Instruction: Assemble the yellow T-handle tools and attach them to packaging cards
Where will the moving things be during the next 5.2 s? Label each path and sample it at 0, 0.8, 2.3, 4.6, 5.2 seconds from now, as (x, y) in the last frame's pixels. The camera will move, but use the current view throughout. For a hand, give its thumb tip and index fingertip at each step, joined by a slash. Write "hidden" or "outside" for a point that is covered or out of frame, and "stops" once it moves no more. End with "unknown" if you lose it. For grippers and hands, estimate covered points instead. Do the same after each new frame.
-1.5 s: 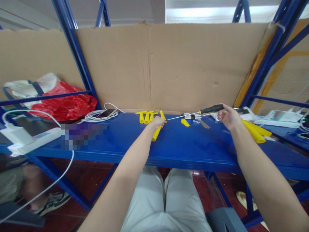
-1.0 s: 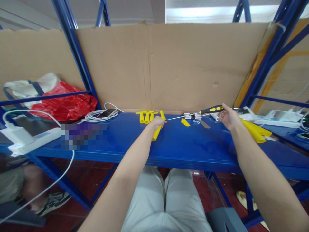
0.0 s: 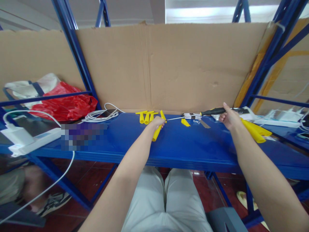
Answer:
black and yellow screwdriver: (205, 112) (204, 110) (189, 129) stops
yellow T-handle tool: (159, 127) (159, 127) (165, 126) (169, 126) (173, 123)
thin metal scraper blade: (205, 124) (205, 124) hidden hidden (185, 115)
left hand: (165, 123)/(166, 122) (166, 123)/(166, 122) (169, 124)/(170, 118) (173, 123)/(177, 118) (175, 123)/(179, 118)

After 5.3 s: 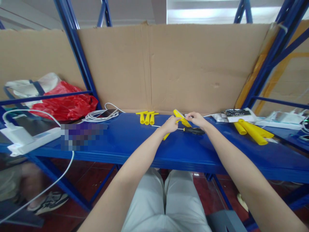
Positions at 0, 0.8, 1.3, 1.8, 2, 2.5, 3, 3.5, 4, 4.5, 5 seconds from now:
thin metal scraper blade: (185, 116) (182, 114) (181, 112) stops

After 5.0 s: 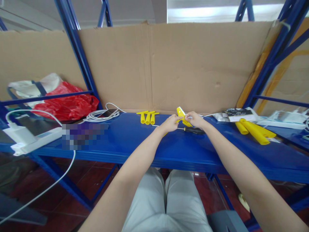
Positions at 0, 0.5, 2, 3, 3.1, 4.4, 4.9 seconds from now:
yellow T-handle tool: (178, 119) (178, 119) (174, 120) (173, 123) (173, 123) (175, 127) (175, 127)
left hand: (177, 123)/(183, 118) (177, 122)/(184, 118) (175, 120)/(183, 108) (180, 120)/(179, 108) (180, 120)/(179, 108) (183, 124)/(184, 112) (183, 125)/(185, 112)
right hand: (185, 118)/(185, 120) (185, 118)/(186, 117) (197, 115)/(195, 115) (200, 124)/(198, 126) (200, 124)/(198, 126) (183, 112)/(186, 114) (183, 113)/(187, 111)

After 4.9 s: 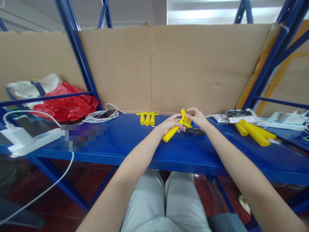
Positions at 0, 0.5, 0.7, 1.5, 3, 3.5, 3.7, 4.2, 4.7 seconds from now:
black and yellow screwdriver: (190, 131) (190, 131) (189, 130) (213, 113) hidden (217, 111) stops
yellow T-handle tool: (175, 128) (173, 126) (171, 126) (168, 127) stops
left hand: (183, 126)/(185, 113) (178, 123)/(177, 112) (176, 122)/(174, 112) (172, 124)/(170, 115) (172, 123)/(172, 115) stops
right hand: (183, 114)/(186, 112) (190, 126)/(192, 124) (196, 133)/(196, 129) (224, 102)/(230, 106) unknown

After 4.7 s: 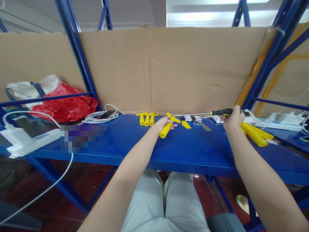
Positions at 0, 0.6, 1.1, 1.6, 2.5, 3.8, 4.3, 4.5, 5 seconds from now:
black and yellow screwdriver: (215, 113) (217, 113) (217, 112) (217, 112) (212, 109) hidden (207, 109) (208, 112) (206, 109)
left hand: (173, 122)/(172, 115) (173, 123)/(171, 115) (173, 123)/(172, 116) (173, 124)/(172, 116) (170, 123)/(168, 116) (169, 123)/(167, 115) stops

